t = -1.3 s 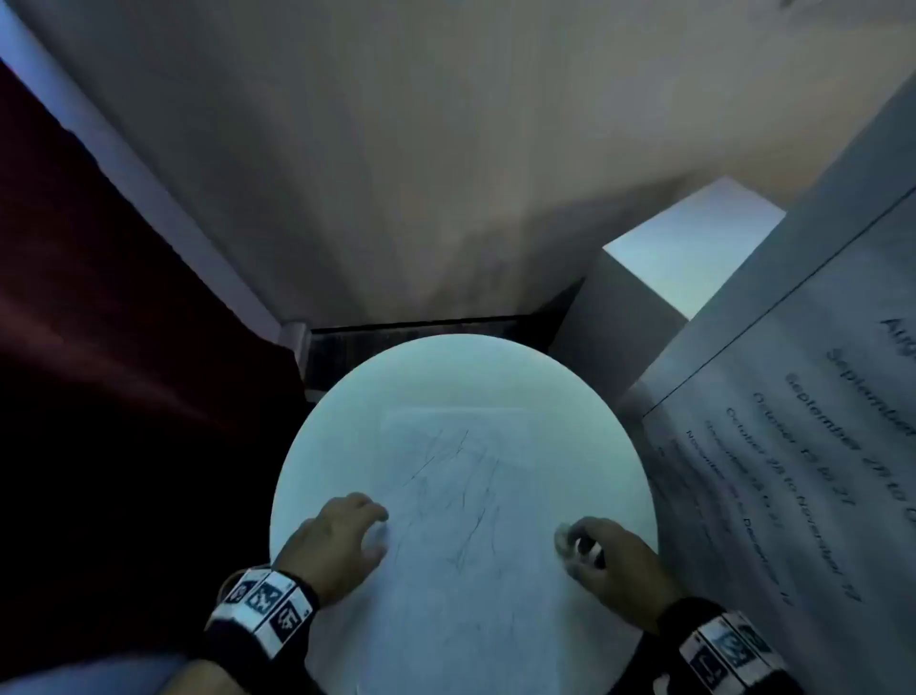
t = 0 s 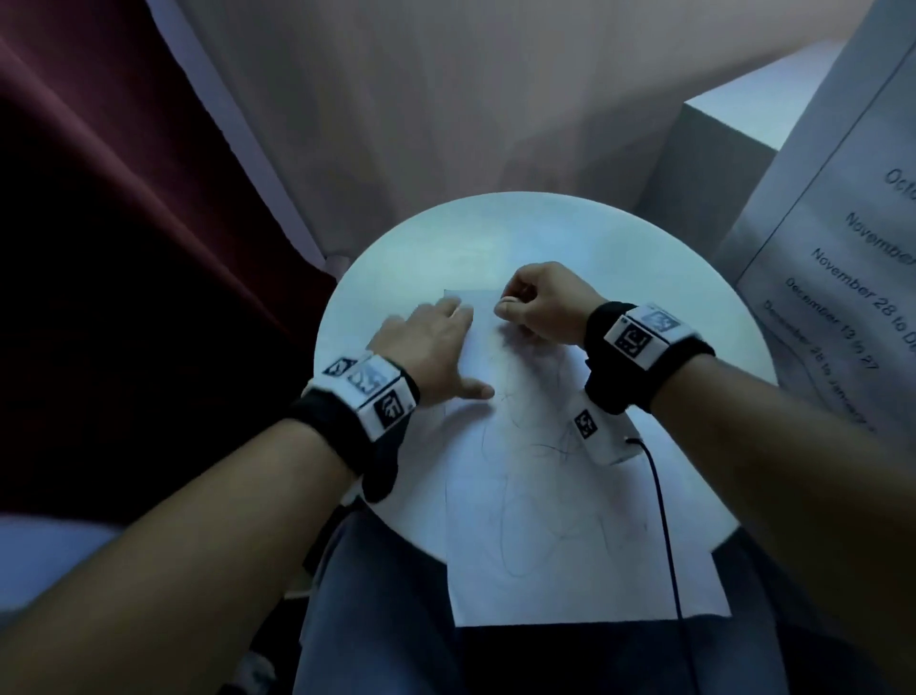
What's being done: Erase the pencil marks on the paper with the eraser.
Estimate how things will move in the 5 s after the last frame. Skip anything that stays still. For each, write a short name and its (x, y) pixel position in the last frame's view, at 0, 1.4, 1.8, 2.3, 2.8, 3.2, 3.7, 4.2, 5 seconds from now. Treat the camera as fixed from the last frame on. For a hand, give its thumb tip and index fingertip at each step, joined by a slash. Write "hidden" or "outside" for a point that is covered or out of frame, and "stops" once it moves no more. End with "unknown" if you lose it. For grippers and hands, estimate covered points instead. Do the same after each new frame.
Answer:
small eraser: (508, 302) (478, 363) (478, 372) (488, 329) (482, 379) (490, 357) (494, 353) (510, 292) (506, 326)
left hand: (497, 391)/(468, 311) (491, 398)/(468, 288) (490, 397)/(467, 288) (491, 403)/(466, 289) (490, 406)/(467, 289) (493, 404)/(466, 289) (491, 405)/(466, 288) (516, 395)/(481, 291) (520, 402)/(494, 293)
right hand: (499, 305)/(506, 310) (479, 351)/(483, 352) (478, 369)/(484, 368) (489, 326)/(496, 328) (483, 373)/(493, 369) (490, 350)/(500, 348) (492, 347)/(505, 341) (507, 292)/(512, 295) (504, 326)/(513, 326)

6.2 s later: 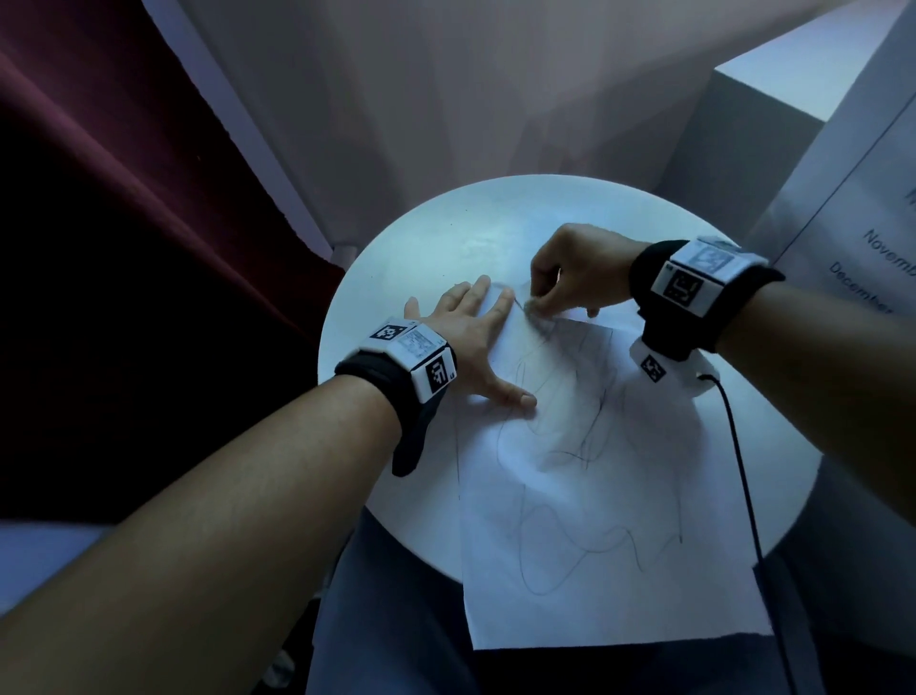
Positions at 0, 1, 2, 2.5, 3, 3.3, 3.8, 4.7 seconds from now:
small eraser: (532, 308) (530, 323) (530, 349) (543, 299) (536, 318) (533, 342) (546, 307) (547, 331)
left hand: (535, 406)/(507, 286) (540, 403)/(528, 286) (541, 405)/(525, 286) (532, 404)/(518, 294) (551, 397)/(532, 285) stops
right hand: (537, 305)/(547, 307) (536, 321)/(540, 323) (539, 348)/(544, 353) (544, 298)/(547, 307) (539, 320)/(538, 321) (539, 338)/(544, 340) (551, 306)/(551, 312) (549, 327)/(550, 331)

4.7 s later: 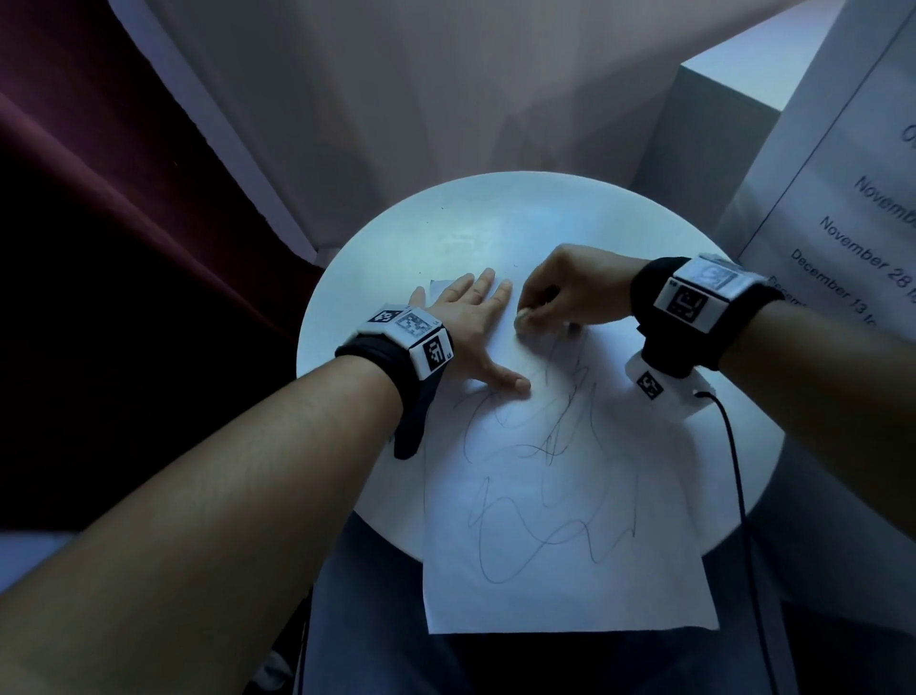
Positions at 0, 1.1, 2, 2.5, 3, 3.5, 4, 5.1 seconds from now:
small eraser: (521, 324) (538, 293) (531, 329) (545, 288) (538, 320) (540, 305) (557, 289) (538, 340)
left hand: (527, 389)/(506, 278) (552, 376)/(521, 271) (551, 377)/(523, 271) (552, 379)/(523, 270) (554, 381)/(524, 271) (554, 380)/(523, 271) (547, 388)/(510, 291) (563, 388)/(536, 280)
right hand: (523, 319)/(524, 324) (539, 294)/(542, 294) (538, 326)/(545, 329) (546, 287)/(553, 291) (541, 317)/(552, 318) (541, 306)/(552, 307) (554, 293)/(558, 293) (546, 335)/(548, 337)

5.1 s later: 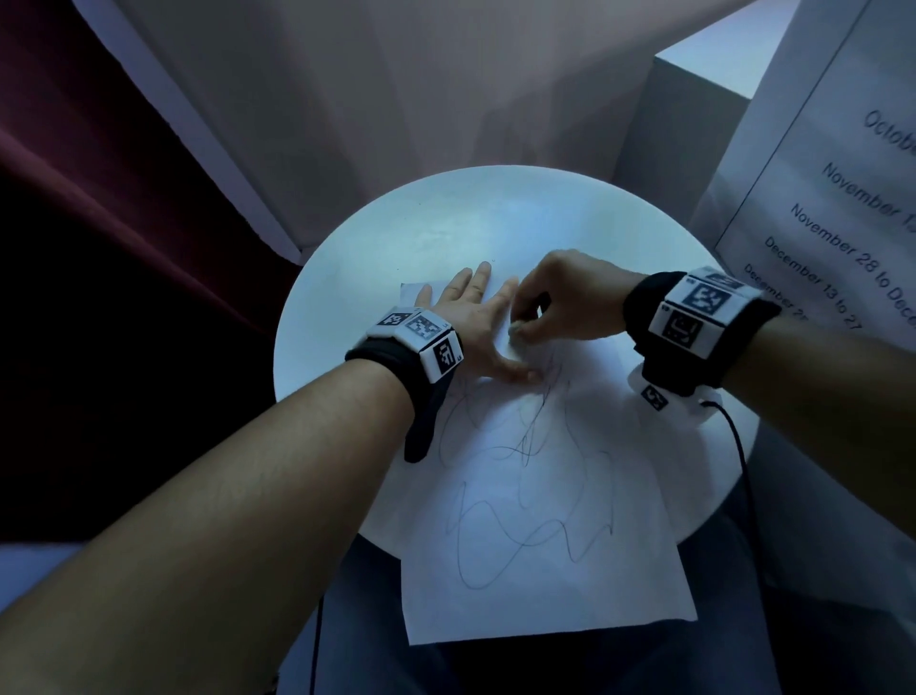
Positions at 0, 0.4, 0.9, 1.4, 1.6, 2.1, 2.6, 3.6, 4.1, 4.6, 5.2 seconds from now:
small eraser: (515, 334) (519, 335) (531, 297) (540, 295) (537, 310) (533, 322) (542, 297) (555, 288) (549, 321) (555, 295) (556, 324)
left hand: (541, 381)/(514, 274) (542, 382)/(513, 273) (541, 383)/(512, 274) (543, 375)/(517, 291) (562, 381)/(531, 274) (562, 378)/(528, 274) (562, 379)/(527, 273) (574, 381)/(538, 276) stops
right hand: (523, 328)/(525, 331) (524, 336)/(530, 336) (533, 297)/(541, 298) (549, 295)/(541, 295) (544, 313)/(534, 312) (539, 327)/(534, 326) (542, 300)/(542, 299) (559, 286)/(555, 286) (548, 320)/(549, 316) (553, 298)/(557, 295) (556, 321)/(561, 318)

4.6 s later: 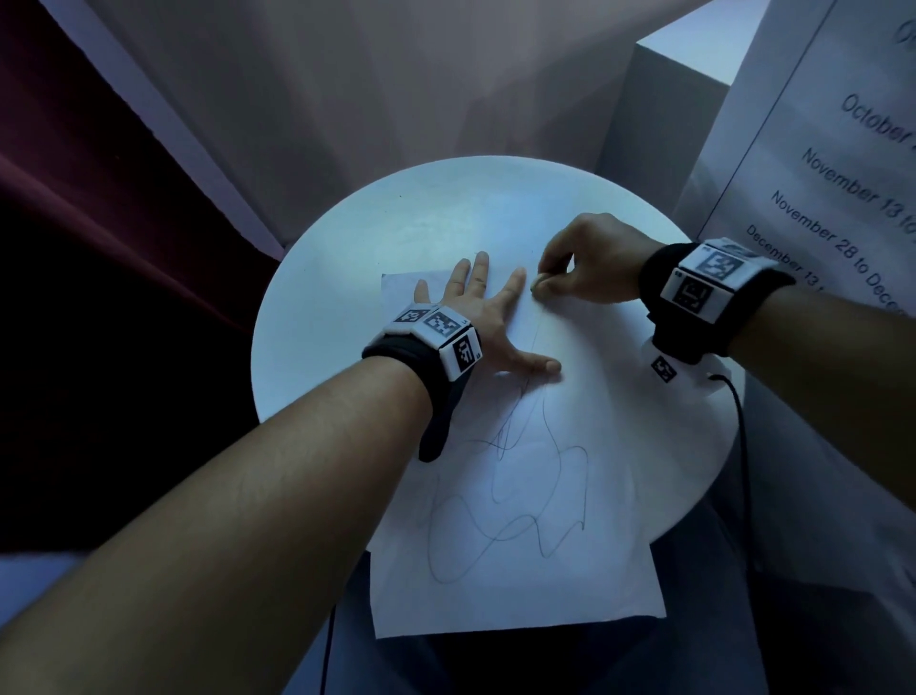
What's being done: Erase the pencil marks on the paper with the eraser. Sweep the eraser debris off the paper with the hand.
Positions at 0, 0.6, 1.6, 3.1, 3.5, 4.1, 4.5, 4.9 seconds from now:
small eraser: (538, 287) (539, 316) (540, 264) (552, 275) stops
left hand: (562, 371)/(520, 266) (562, 372)/(520, 266) (562, 359)/(528, 278) (542, 432)/(492, 332) (573, 398)/(534, 304) (578, 394)/(519, 304) (627, 448)/(601, 349) (613, 418)/(584, 328)
right hand: (536, 291)/(540, 287) (539, 314)/(544, 310) (536, 273)/(546, 275) (550, 281)/(559, 283) stops

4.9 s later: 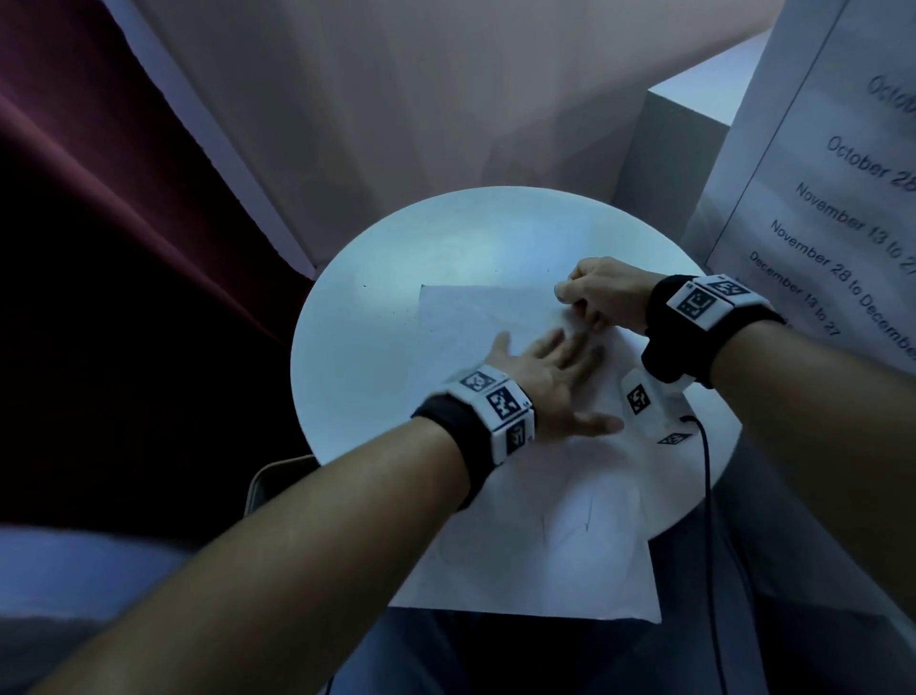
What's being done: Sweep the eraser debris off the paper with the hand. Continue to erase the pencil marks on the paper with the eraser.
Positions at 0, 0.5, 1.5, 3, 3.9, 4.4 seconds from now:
small eraser: (561, 291) (534, 290) (451, 360) (461, 379) (465, 381) (478, 371)
left hand: (620, 420)/(595, 340) (458, 427)/(458, 320) (458, 444)/(456, 321) (461, 447)/(458, 322) (462, 443)/(456, 319) (472, 454)/(473, 331)
right hand: (561, 298)/(569, 301) (529, 293)/(536, 299) (462, 356)/(479, 364) (470, 380)/(491, 386) (469, 380)/(477, 388) (483, 374)/(481, 384)

